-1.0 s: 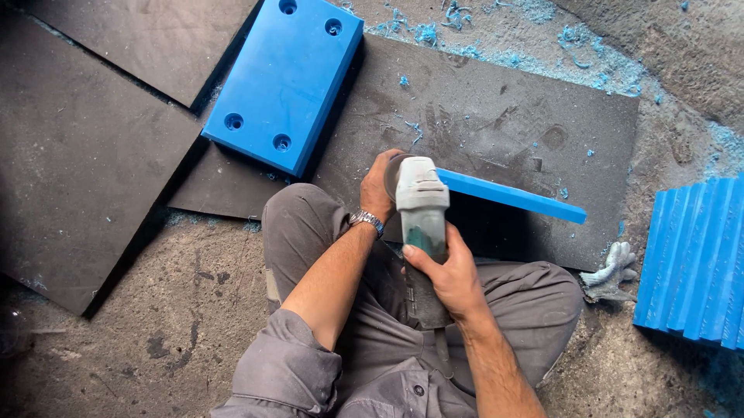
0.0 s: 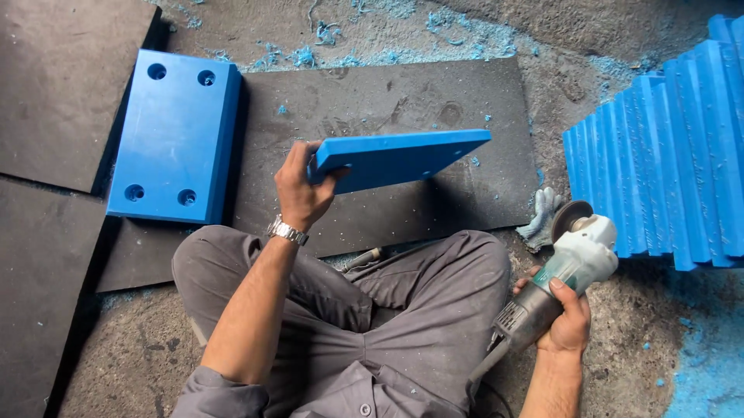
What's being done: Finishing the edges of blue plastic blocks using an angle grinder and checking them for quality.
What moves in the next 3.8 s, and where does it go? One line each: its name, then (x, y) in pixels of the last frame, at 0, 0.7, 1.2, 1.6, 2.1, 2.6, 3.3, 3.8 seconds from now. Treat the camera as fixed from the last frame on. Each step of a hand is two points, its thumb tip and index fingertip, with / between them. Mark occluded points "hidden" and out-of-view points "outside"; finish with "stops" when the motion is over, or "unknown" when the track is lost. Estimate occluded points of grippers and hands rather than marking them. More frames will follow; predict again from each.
angle grinder: (556, 279) (529, 276) (524, 254) (503, 251) (475, 255) (466, 262) (403, 271) (457, 307)
blue plastic block: (399, 159) (425, 175) (418, 187) (413, 186) (404, 187) (398, 187) (420, 185) (413, 192)
left hand: (345, 168)/(325, 147) (400, 187)/(399, 161) (381, 205)/(375, 178) (381, 208)/(374, 182) (369, 206)/(372, 181) (363, 206)/(370, 180) (372, 209)/(369, 182) (368, 215)/(372, 190)
right hand: (557, 283)/(546, 263) (509, 296)/(509, 273) (505, 271)/(511, 250) (479, 277)/(489, 254) (448, 281)/(464, 250) (434, 286)/(449, 262) (386, 307)/(412, 260) (444, 345)/(449, 301)

